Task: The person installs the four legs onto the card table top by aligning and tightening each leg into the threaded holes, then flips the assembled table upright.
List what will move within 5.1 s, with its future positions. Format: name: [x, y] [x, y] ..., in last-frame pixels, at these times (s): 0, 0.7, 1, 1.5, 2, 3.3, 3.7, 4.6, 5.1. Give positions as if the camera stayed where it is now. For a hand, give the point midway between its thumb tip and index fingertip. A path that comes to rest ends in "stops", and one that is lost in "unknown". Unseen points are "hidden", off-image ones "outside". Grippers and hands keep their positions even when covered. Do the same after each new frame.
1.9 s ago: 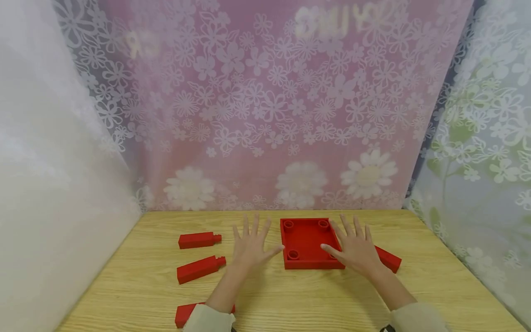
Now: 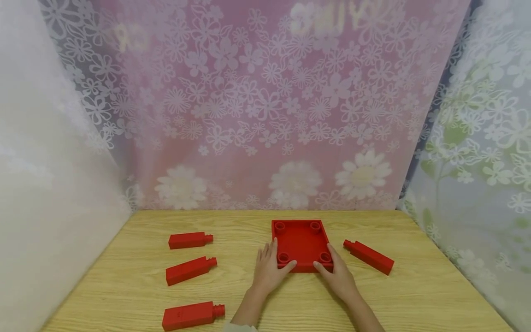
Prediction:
red square table top: [301, 245] [297, 252] [296, 256] [288, 263] [282, 266] [282, 266] [282, 267] [283, 267] hidden
red threaded table leg: [192, 315] [192, 315] [192, 315] [192, 315] [192, 315] [192, 315] [193, 313] [195, 301] [202, 289]
right hand: [326, 251] [323, 260] [320, 264] [314, 271] [309, 276] [311, 276] unknown

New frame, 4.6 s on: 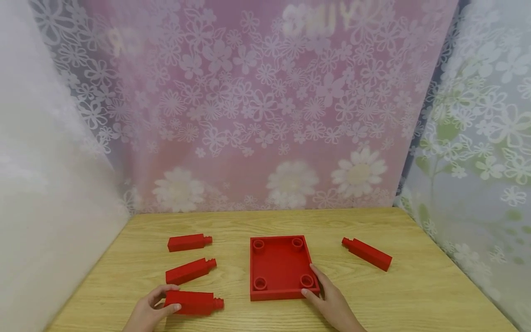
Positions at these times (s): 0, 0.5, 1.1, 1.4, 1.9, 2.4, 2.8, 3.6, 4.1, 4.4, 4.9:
red threaded table leg: [193, 302] [200, 289] [213, 264] [217, 252] [227, 237] [238, 225] [247, 222] [256, 231] stops
left hand: [189, 294] [196, 279] [208, 256] [212, 244] [225, 228] [240, 215] [251, 210] [263, 217] [262, 217] [264, 216] [267, 212]

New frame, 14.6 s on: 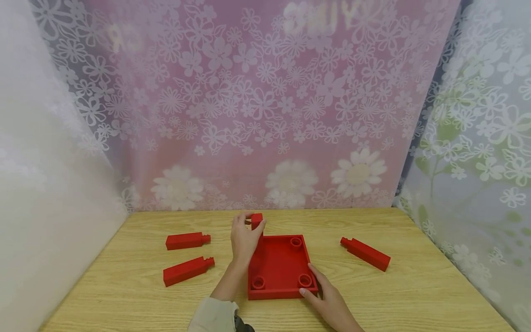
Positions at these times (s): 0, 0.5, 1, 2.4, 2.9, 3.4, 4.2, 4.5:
left hand: [266, 217] [266, 215] [266, 216] [188, 255] [182, 268] [182, 271] [182, 266] [182, 263]

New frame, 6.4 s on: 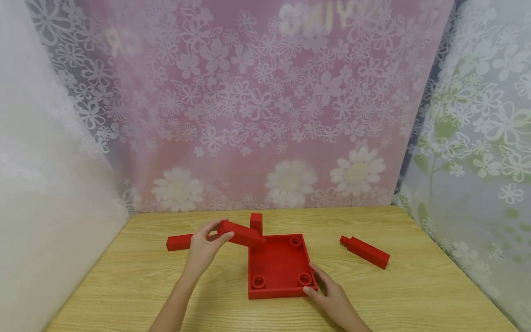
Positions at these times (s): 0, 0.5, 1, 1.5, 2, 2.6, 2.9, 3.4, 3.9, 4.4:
red threaded table leg: [241, 234] [254, 228] [265, 223] [277, 220] [286, 219] [293, 221] [295, 225] stops
left hand: [237, 226] [252, 218] [265, 212] [280, 206] [294, 203] [304, 206] [305, 209] stops

